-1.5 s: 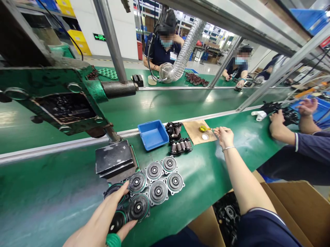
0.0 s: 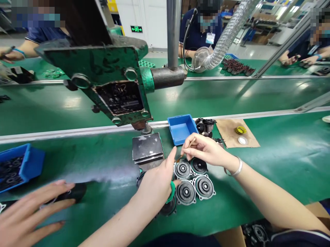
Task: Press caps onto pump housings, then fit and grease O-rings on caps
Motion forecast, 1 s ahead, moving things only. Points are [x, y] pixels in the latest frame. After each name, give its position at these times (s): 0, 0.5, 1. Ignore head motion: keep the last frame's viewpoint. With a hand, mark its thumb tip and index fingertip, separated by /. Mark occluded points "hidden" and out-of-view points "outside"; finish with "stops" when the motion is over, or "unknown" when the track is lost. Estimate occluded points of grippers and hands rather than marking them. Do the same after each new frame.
small grease brush: [185, 152] [188, 158] [191, 175]
right hand: [187, 151]/[188, 149] [190, 157]/[190, 154] [191, 177]/[195, 174]

